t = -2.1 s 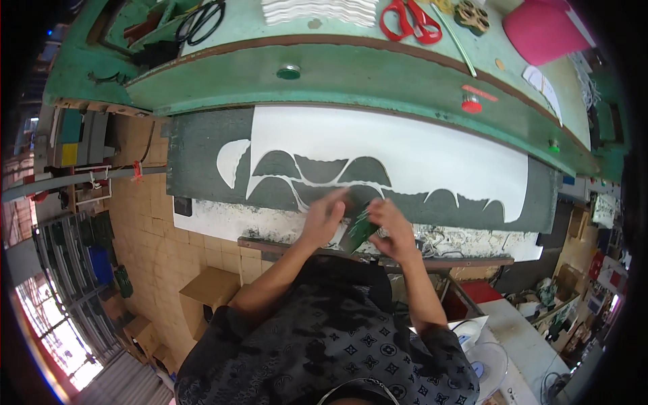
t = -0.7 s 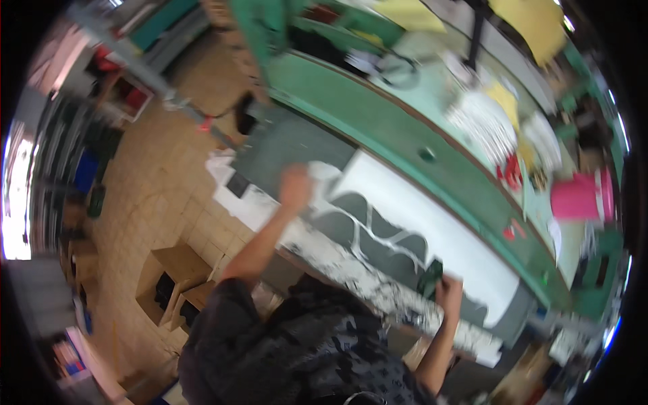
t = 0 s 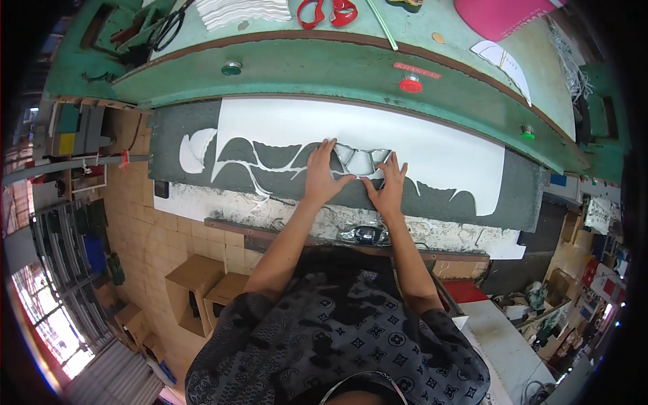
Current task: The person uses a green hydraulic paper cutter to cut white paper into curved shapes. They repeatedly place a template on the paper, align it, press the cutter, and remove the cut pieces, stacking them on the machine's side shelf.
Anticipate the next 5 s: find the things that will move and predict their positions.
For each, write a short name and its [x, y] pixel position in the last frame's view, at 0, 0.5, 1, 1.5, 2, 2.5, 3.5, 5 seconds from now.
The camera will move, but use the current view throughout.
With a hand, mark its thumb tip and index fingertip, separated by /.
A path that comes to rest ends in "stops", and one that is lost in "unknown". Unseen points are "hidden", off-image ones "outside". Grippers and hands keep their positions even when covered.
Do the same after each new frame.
green metal cutting die: [360, 161] [366, 162] [365, 161] [362, 152] hidden hidden [356, 158] [388, 272]
sliding press tray with gray cutting mat: [344, 197] [344, 197] [344, 197] [341, 170] [342, 171] [349, 178] [311, 197] [311, 197]
left hand: [355, 177]/[334, 138] [358, 177]/[338, 140] [357, 177]/[337, 141] [341, 247]/[340, 232] [341, 243]/[340, 230] [328, 234]/[320, 223] [332, 163]/[327, 139] [219, 174]/[205, 169]
right hand: [364, 178]/[377, 164] [365, 178]/[381, 166] [364, 178]/[381, 166] [481, 167]/[476, 183] [387, 246]/[394, 236] [375, 241]/[384, 231] [363, 182]/[364, 152] [375, 263]/[381, 250]

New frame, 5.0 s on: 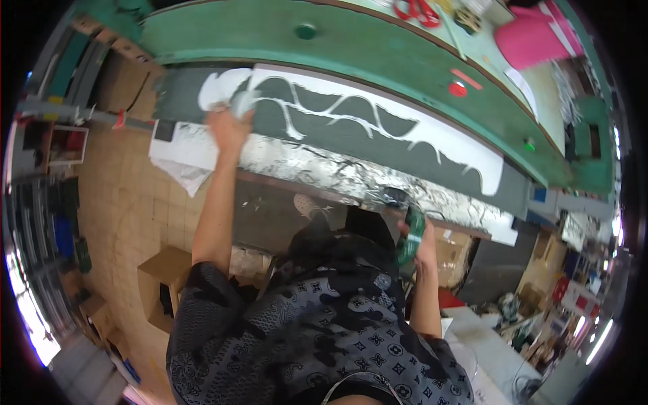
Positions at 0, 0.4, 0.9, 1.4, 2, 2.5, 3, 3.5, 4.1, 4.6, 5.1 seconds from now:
green metal cutting die: [412, 236] [441, 153] [429, 128] [428, 136] [428, 137] [429, 137] [432, 135] hidden hidden [428, 137] [441, 174]
sliding press tray with gray cutting mat: [339, 147] [339, 147] [387, 159] [394, 160] [394, 160] [394, 160] [385, 158] [394, 160] [403, 161] [338, 150] [338, 150]
white curved paper cutout: [243, 101] [197, 114] stops
left hand: [252, 109]/[237, 102] [377, 221]/[378, 200] [387, 211]/[375, 208] [414, 146]/[409, 127] [412, 147]/[409, 132] [416, 144]/[410, 129] [390, 218]/[389, 204] [389, 216]/[389, 203] [387, 211]/[386, 200] [411, 172]/[401, 137] [419, 164]/[403, 154]
right hand: [397, 228]/[402, 216] [442, 155]/[446, 156] [433, 141]/[446, 129] [431, 155]/[441, 137] [435, 159]/[441, 143] [436, 155]/[443, 140] [500, 145]/[496, 150] [423, 208]/[427, 199] [410, 215]/[416, 206] [429, 156]/[441, 140] [436, 177]/[450, 157]

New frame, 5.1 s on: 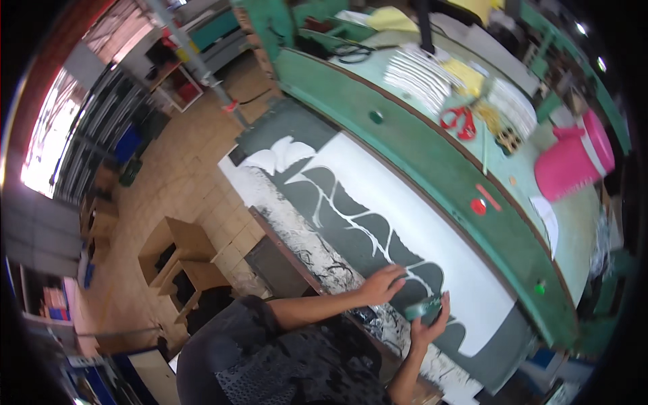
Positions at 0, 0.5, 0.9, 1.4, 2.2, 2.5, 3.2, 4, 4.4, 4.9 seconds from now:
green metal cutting die: [424, 309] [422, 309] [415, 315] [431, 320] [457, 294] [458, 296] stops
sliding press tray with gray cutting mat: [349, 253] [349, 253] [349, 253] [349, 253] [349, 253] [349, 253] [349, 253] [396, 271] [402, 264] [389, 266]
white curved paper cutout: hidden [413, 306] [405, 314] [414, 314] [346, 218] stops
left hand: [408, 290]/[404, 276] [403, 331]/[421, 307] [397, 341]/[414, 313] [405, 336]/[417, 316] [439, 296]/[450, 268] [442, 300]/[454, 270] [427, 308]/[439, 281] [364, 327]/[372, 318] [359, 317]/[367, 309] [364, 324]/[366, 312]
right hand: [418, 309]/[439, 297] [417, 328]/[435, 298] [400, 317]/[413, 294] [413, 314]/[424, 299] [449, 305]/[469, 297] [445, 305]/[461, 305] [449, 312]/[473, 307] [387, 346]/[400, 340] [387, 341]/[399, 336] [392, 348]/[400, 342]

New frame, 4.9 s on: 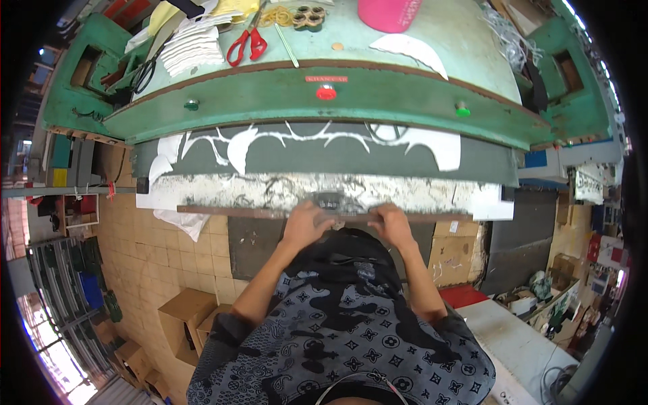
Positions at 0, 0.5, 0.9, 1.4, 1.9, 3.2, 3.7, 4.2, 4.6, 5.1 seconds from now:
green metal cutting die: [387, 132] [387, 140] [370, 181] [381, 208] [427, 185] [411, 145] [410, 144] [411, 143] [412, 142] [414, 135]
sliding press tray with gray cutting mat: [324, 172] [322, 207] [322, 207] [322, 207] [322, 207] [322, 207] [322, 207] [322, 207] [322, 207] [323, 180]
white curved paper cutout: hidden hidden [359, 190] [375, 209] [314, 156] stops
left hand: [330, 221]/[323, 211] [362, 179]/[351, 146] [367, 199]/[371, 174] [372, 230]/[373, 191] [314, 154]/[304, 148] [401, 156]/[393, 142] [403, 155]/[395, 142] [398, 156]/[393, 142] [396, 155]/[394, 143] [397, 220]/[395, 208]
right hand: [375, 222]/[376, 211] [385, 158]/[388, 132] [381, 197]/[381, 186] [373, 198]/[382, 199] [416, 181]/[421, 168] [412, 158]/[425, 142] [414, 159]/[427, 141] [418, 158]/[429, 142] [418, 159]/[429, 142] [428, 141]/[433, 141]

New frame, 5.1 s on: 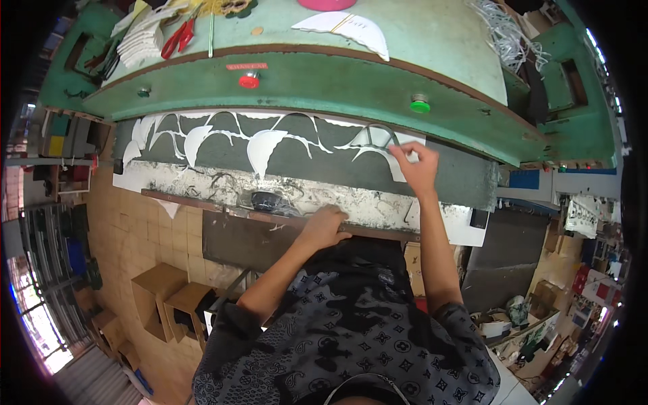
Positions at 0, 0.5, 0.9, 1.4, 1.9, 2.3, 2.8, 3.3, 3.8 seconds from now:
green metal cutting die: [375, 138] [375, 138] [375, 138] [375, 138] [367, 169] [377, 233] [373, 260] [363, 256] [369, 247]
sliding press tray with gray cutting mat: [294, 172] [294, 159] [305, 154] [303, 157] [297, 197] stops
white curved paper cutout: hidden hidden hidden hidden hidden hidden [363, 264] [355, 249] [256, 180]
left hand: [348, 229]/[348, 216] [348, 232]/[347, 218] [340, 228]/[335, 215] [342, 231]/[335, 218] [365, 207]/[341, 170] [350, 212]/[353, 201] [368, 292]/[373, 258] [364, 281]/[361, 251] [250, 179]/[242, 178]
right hand: [390, 146]/[398, 147] [370, 223]/[378, 214] [366, 233]/[374, 220] [368, 234]/[376, 225] [366, 181]/[375, 154] [383, 239]/[383, 222] [360, 273]/[355, 238] [345, 269]/[340, 244] [384, 245]/[369, 234]

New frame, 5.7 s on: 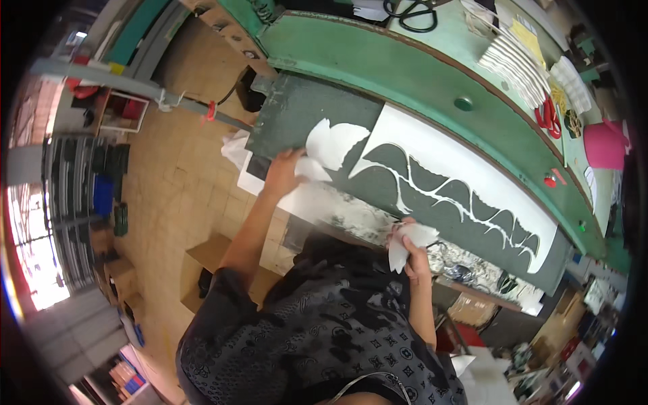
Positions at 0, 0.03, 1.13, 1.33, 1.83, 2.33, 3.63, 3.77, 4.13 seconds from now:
stack of white paper cutouts: [408, 243] [404, 239] [374, 241] [372, 217] [349, 164] [326, 154] [473, 45] [536, 16] [511, 49]
left hand: [306, 174]/[303, 152] [306, 177]/[303, 156] [350, 159]/[354, 130] [351, 157]/[353, 132] [341, 173]/[336, 132] [322, 158]/[323, 137] [453, 39]/[470, 5] [528, 11]/outside [513, 59]/[499, 36]
right hand: [403, 236]/[403, 220] [398, 230]/[398, 215] [379, 226]/[388, 220] [380, 201]/[385, 195] [361, 165]/[362, 148] [325, 164]/[340, 146] [482, 73]/[504, 46] [545, 34]/[552, 23] [516, 53]/[521, 51]

